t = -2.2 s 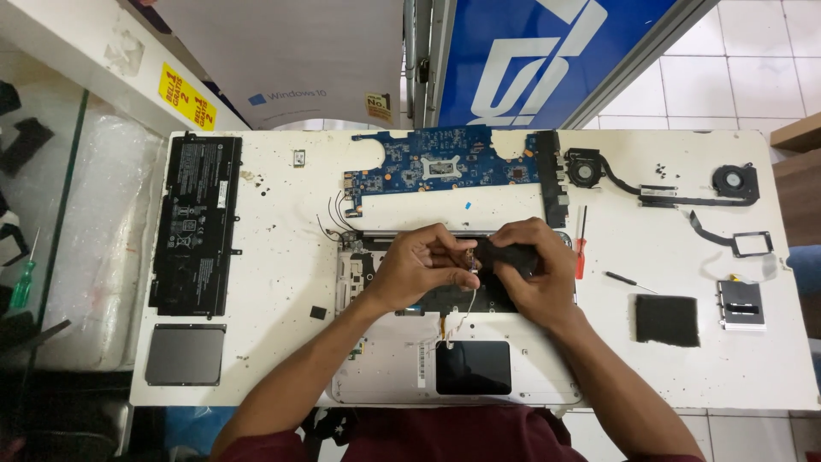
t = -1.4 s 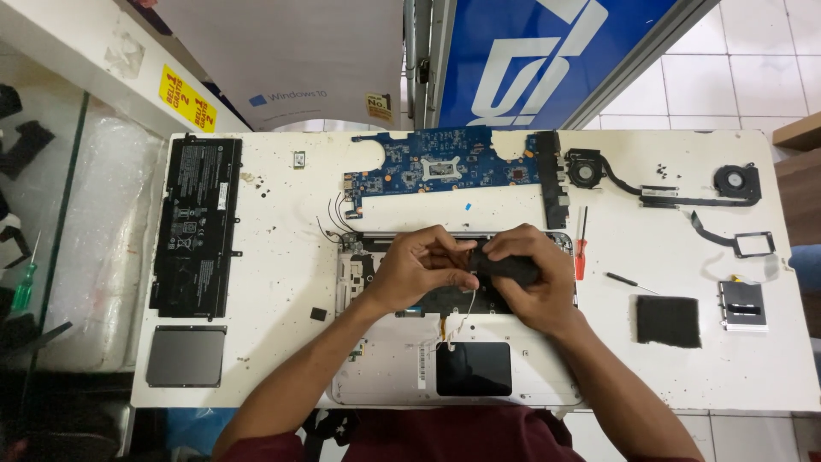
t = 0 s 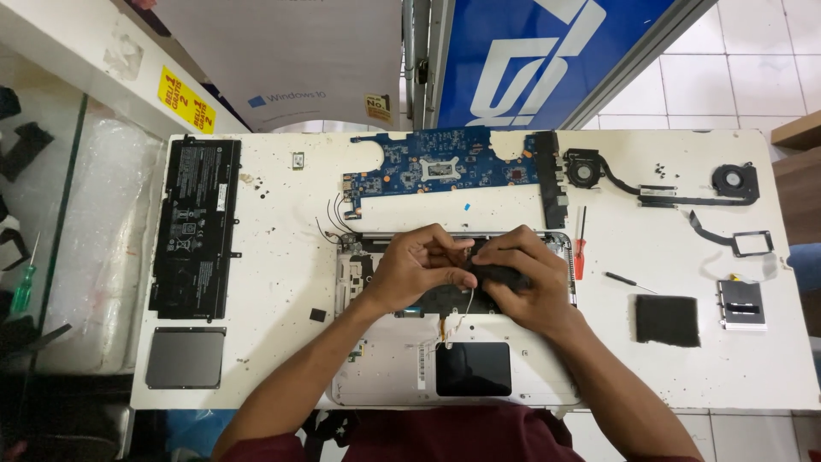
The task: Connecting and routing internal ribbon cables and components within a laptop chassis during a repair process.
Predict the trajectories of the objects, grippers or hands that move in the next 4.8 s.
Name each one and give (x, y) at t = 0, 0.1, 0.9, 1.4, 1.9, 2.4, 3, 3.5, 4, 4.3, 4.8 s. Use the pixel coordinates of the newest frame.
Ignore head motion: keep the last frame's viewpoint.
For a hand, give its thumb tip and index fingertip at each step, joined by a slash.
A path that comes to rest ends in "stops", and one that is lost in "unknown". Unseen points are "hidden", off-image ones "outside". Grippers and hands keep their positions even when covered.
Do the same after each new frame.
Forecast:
black foam sponge: (500, 275) (505, 271) (502, 273) (507, 270) (502, 264) (509, 257) (502, 264) (495, 274) (505, 265) (499, 272) (505, 269)
right hand: (483, 267)/(477, 262) (492, 260)/(486, 258) (489, 259)/(480, 259) (495, 260)/(488, 256) (489, 255)/(482, 251) (503, 247)/(497, 242) (490, 251)/(485, 249) (485, 261)/(479, 259) (490, 253)/(484, 250) (482, 263)/(479, 258) (493, 258)/(486, 254)

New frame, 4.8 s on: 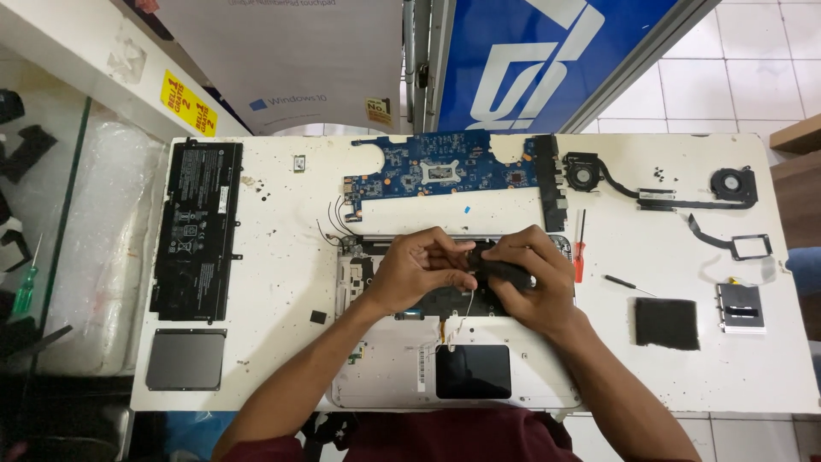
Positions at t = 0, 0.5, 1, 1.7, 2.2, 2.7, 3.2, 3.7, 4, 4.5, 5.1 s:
right hand: (493, 261)/(485, 258) (484, 269)/(476, 263) (489, 268)/(489, 265) (482, 281)/(485, 275) (485, 268)/(486, 262) (486, 277)/(482, 276) (487, 275)/(480, 281) (486, 279)/(476, 282) (491, 270)/(482, 276) (493, 271)/(486, 279) (486, 275)/(478, 280)

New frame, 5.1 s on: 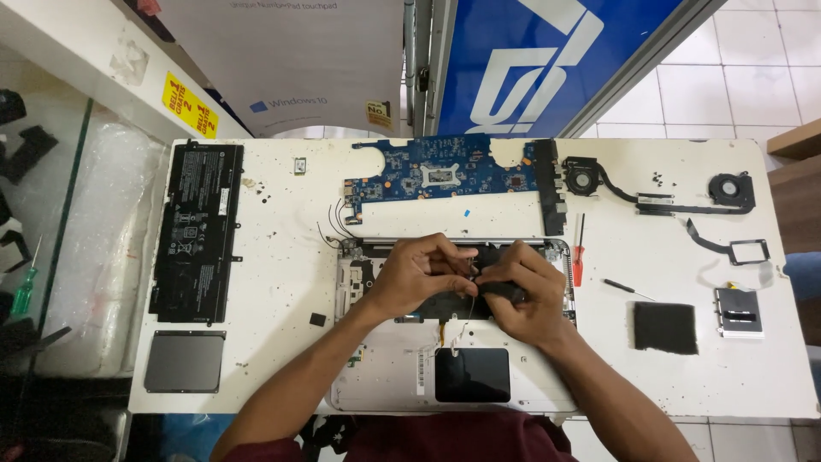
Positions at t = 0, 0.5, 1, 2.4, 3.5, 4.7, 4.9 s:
black foam sponge: (502, 291) (506, 274) (507, 280) (498, 281) (498, 286) (493, 277) (502, 278)
right hand: (485, 278)/(478, 283) (496, 261)/(486, 261) (495, 265)/(483, 274) (481, 271)/(475, 263) (477, 276)/(475, 271) (478, 266)/(479, 266) (486, 267)/(493, 265)

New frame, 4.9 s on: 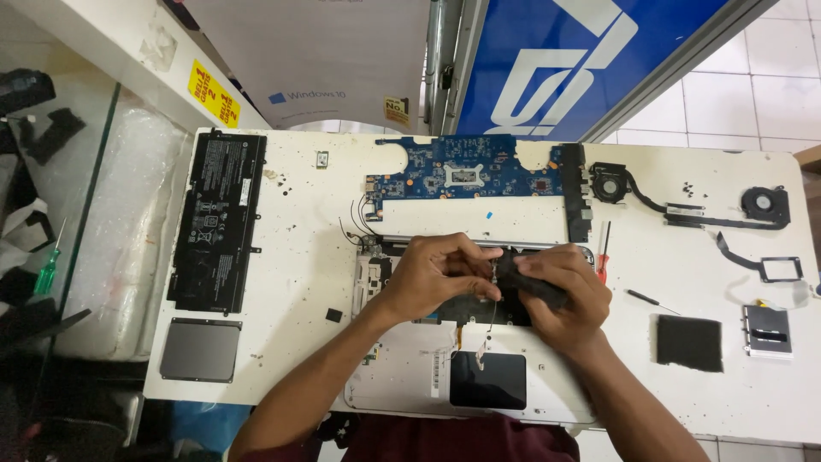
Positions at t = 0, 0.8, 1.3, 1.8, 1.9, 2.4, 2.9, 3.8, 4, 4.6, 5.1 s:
black foam sponge: (532, 285) (529, 274) (528, 272) (530, 280) (526, 276) (532, 284) (531, 276) (539, 269) stops
right hand: (516, 273)/(523, 272) (517, 264)/(515, 255) (515, 260)/(509, 255) (517, 267)/(515, 264) (514, 262)/(509, 260) (517, 270)/(515, 268) (517, 268)/(512, 261) (521, 264)/(521, 253) (519, 264)/(519, 253) (518, 264)/(517, 251) (516, 270)/(517, 258)

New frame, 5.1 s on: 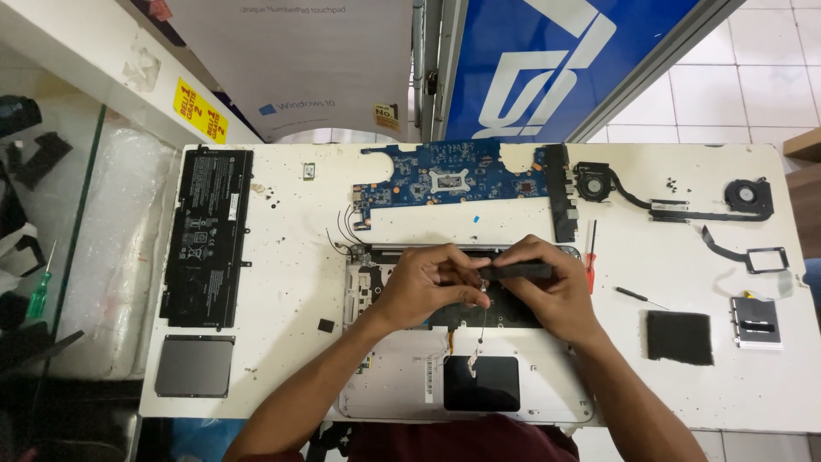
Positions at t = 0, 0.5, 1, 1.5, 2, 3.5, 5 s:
right hand: (499, 274)/(499, 263) (504, 278)/(505, 266) (503, 267)/(504, 258) (492, 289)/(499, 275) (499, 281)/(501, 269) (491, 279)/(497, 267) (491, 282)/(495, 283)

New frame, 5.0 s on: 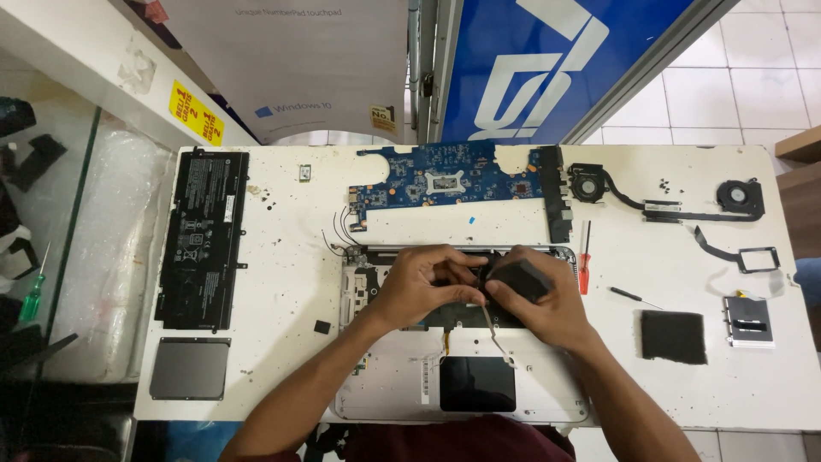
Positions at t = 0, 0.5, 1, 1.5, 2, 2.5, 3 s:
black foam sponge: (518, 280) (505, 289) (509, 289) (512, 289) (509, 292) (520, 295) (507, 298)
small circuit board with white ribbon cable: (488, 317) (488, 316) (485, 313) (488, 317) (485, 321) (482, 333) (480, 334)
left hand: (485, 301)/(480, 268) (482, 297)/(481, 262) (478, 295)/(477, 259) (481, 301)/(482, 264) (481, 306)/(479, 275) (475, 315)/(475, 288) (480, 312)/(480, 293)

